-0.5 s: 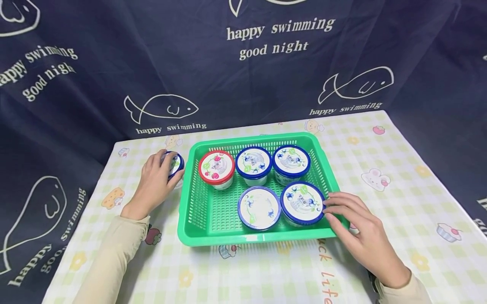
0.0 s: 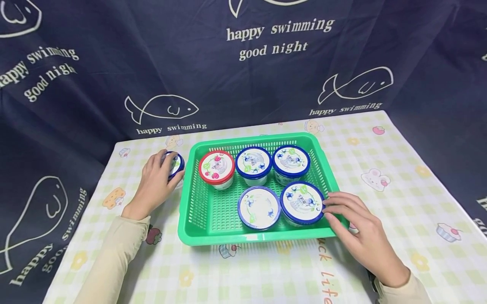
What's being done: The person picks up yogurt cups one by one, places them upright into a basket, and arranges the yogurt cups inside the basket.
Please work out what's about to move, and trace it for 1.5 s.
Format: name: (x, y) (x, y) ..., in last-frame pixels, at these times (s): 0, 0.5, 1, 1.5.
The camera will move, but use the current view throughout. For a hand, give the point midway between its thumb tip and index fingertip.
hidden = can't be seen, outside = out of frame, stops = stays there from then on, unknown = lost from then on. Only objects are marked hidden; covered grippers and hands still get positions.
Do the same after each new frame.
yogurt cup with blue-rimmed lid: (173, 166) (170, 168) (161, 167) (155, 165)
left hand: (183, 163) (181, 164) (173, 163) (169, 160)

